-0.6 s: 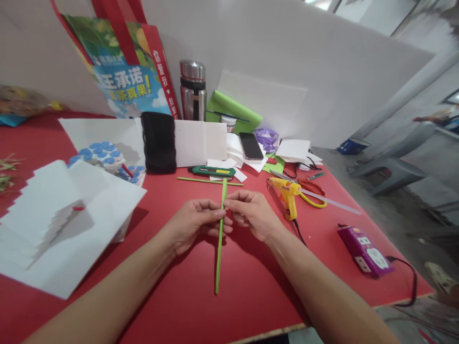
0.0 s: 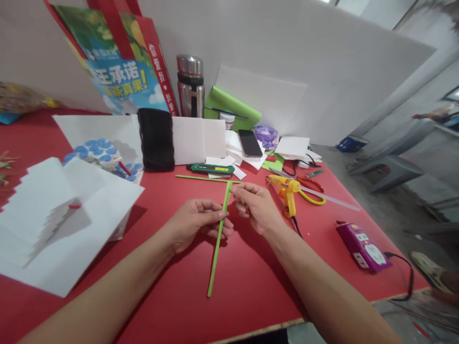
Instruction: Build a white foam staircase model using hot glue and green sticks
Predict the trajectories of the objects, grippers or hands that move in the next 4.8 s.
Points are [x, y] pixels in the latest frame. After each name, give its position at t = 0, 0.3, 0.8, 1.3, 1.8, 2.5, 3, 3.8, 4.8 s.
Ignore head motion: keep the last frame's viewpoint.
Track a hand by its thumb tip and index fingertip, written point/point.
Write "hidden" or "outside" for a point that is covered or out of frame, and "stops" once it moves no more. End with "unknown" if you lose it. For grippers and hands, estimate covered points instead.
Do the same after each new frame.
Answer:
green paper stick: [220, 235] [219, 234] [219, 237] [219, 237] [218, 238] [210, 230] [211, 232] [207, 224] [207, 224]
yellow hot glue gun: [287, 189] [287, 189] [287, 189] [287, 189] [287, 189] [287, 189] [281, 188] [247, 183] [243, 184]
left hand: [232, 213]/[225, 219] [231, 214]/[225, 219] [232, 215]/[224, 220] [233, 216]/[225, 220] [231, 217]/[224, 219] [222, 206]/[216, 205] [220, 208]/[215, 195] [217, 204]/[211, 184] [216, 203]/[211, 181]
right hand: [230, 188]/[236, 193] [230, 190]/[237, 195] [228, 187]/[235, 194] [229, 185]/[234, 196] [228, 186]/[228, 195] [240, 215]/[263, 233] [274, 197]/[283, 206] [240, 187]/[239, 202] [237, 193]/[243, 210]

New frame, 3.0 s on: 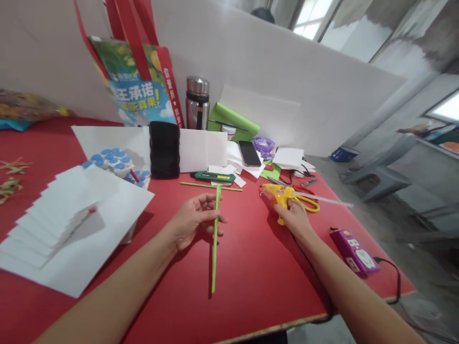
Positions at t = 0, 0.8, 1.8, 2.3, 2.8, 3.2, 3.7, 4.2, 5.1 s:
green paper stick: [216, 236] [212, 228] [212, 228] [212, 227] [212, 228] [212, 227] [212, 227] [212, 223] [212, 223]
yellow hot glue gun: [280, 196] [250, 190] [247, 192] [246, 192] [248, 191] [247, 192] stops
left hand: [224, 213]/[220, 201] [222, 209]/[215, 191] [221, 209]/[216, 189] [222, 209]/[216, 188] [222, 209]/[217, 189] [221, 209]/[216, 189] [221, 210]/[217, 189] [220, 206]/[215, 189] [220, 207]/[217, 195]
right hand: [273, 204]/[281, 213] [244, 194]/[242, 208] [241, 199]/[246, 215] [240, 200]/[246, 215] [241, 199]/[248, 214] [241, 200]/[250, 216] stops

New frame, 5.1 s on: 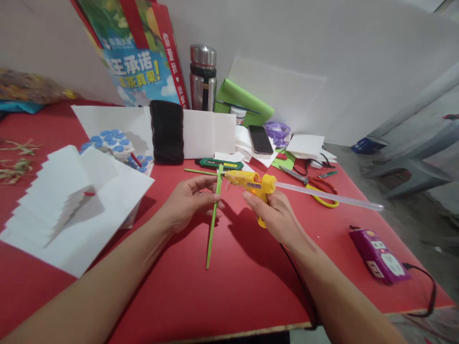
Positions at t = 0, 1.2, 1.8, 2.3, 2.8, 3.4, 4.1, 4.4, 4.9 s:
green paper stick: [214, 213] [210, 204] [212, 207] [214, 212] [216, 220] [223, 243] [225, 238] [226, 226] [220, 225]
yellow hot glue gun: [254, 183] [246, 190] [258, 183] [299, 192] stops
left hand: [224, 197]/[221, 183] [218, 188]/[213, 173] [220, 191]/[217, 180] [223, 195]/[218, 186] [227, 201]/[222, 194] [234, 216]/[235, 212] [237, 217]/[230, 213] [238, 211]/[234, 202] [239, 209]/[225, 205]
right hand: [244, 193]/[258, 211] [238, 204]/[241, 214] [247, 190]/[256, 212] [288, 195]/[298, 210] [297, 218]/[288, 219] [234, 185]/[226, 179] [227, 188]/[218, 184] [226, 187]/[227, 169] [232, 184]/[236, 177]

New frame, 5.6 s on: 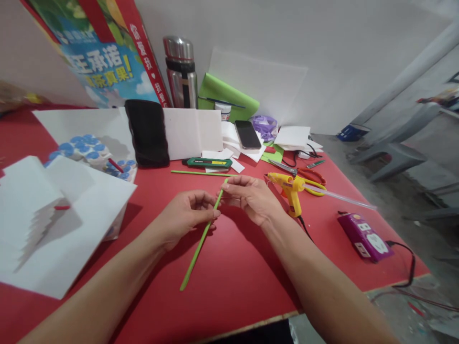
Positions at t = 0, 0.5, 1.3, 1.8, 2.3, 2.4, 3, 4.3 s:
left hand: [225, 214]/[216, 208] [221, 210]/[221, 208] [220, 210]/[221, 204] [220, 209]/[223, 203] [221, 205]/[224, 201] [220, 205]/[221, 201] [222, 206]/[215, 210] [226, 203]/[216, 212]
right hand: [221, 186]/[229, 183] [222, 186]/[228, 183] [222, 185]/[229, 174] [222, 185]/[229, 174] [223, 184]/[229, 170] [223, 185]/[229, 168] [221, 188]/[222, 165] [219, 188]/[224, 166]

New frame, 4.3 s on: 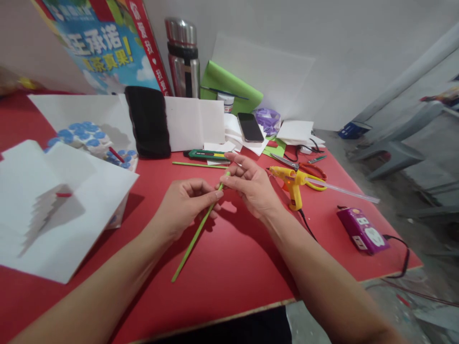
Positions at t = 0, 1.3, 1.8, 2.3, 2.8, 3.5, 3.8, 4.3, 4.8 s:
green paper stick: [202, 226] [200, 231] [199, 233] [195, 221] stops
left hand: [228, 193]/[219, 203] [230, 195]/[218, 204] [234, 201]/[220, 210] [219, 185]/[207, 189] stops
right hand: [221, 178]/[227, 157] [222, 171]/[231, 156] [228, 169]/[231, 157] [236, 156]/[243, 170] [230, 161]/[240, 179] [223, 176]/[225, 172] [228, 166]/[232, 175] [244, 149]/[230, 171] [232, 163]/[228, 165]

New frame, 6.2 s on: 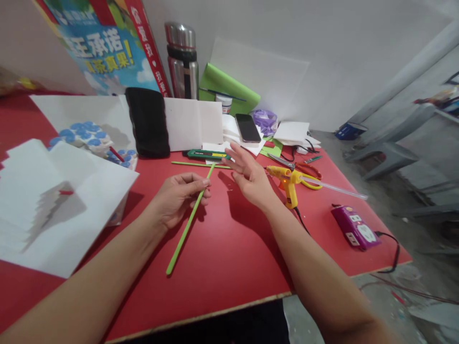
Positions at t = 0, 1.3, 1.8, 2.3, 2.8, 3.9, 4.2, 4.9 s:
green paper stick: [192, 216] [211, 223] [215, 197] [220, 188] [218, 184] [225, 171] [224, 171] [202, 158]
left hand: [214, 184]/[205, 187] [225, 187]/[224, 201] [224, 193]/[221, 194] [224, 195]/[221, 198] [223, 191]/[219, 194] [225, 195]/[223, 199] [225, 195]/[222, 197] [219, 187]/[212, 185]
right hand: [229, 174]/[229, 147] [223, 169]/[233, 181] [218, 177]/[226, 185] [221, 172]/[230, 181] [219, 178]/[226, 185] [221, 172]/[228, 179] [220, 172]/[228, 180] [212, 186]/[220, 188]

